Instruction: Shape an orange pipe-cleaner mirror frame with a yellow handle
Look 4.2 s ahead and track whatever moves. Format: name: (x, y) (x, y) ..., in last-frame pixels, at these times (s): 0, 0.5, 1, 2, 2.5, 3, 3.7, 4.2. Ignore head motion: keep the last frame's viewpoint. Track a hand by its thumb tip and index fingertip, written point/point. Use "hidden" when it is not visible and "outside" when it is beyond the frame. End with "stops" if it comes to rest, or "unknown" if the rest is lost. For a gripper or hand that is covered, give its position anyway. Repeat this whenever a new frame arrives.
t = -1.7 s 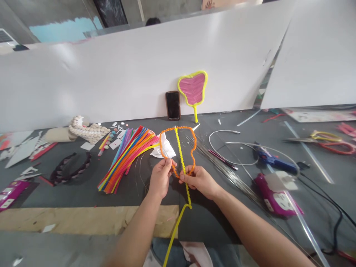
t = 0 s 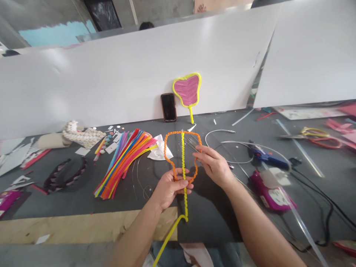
orange pipe-cleaner frame with yellow handle: (184, 161) (185, 162) (184, 160) (179, 157) (181, 161) (179, 159) (176, 161) (175, 161)
left hand: (190, 181)/(188, 172) (191, 181)/(188, 173) (192, 180)/(187, 172) (187, 173)/(182, 167) (166, 162)/(169, 158) (171, 164)/(171, 164) (170, 163)/(169, 163) (181, 175)/(178, 160)
right hand: (201, 158)/(192, 156) (202, 157)/(194, 157) (200, 158)/(193, 155) (191, 160)/(191, 164) (188, 168)/(188, 166) (187, 169)/(187, 168) (182, 172)/(183, 171) (186, 166)/(182, 165)

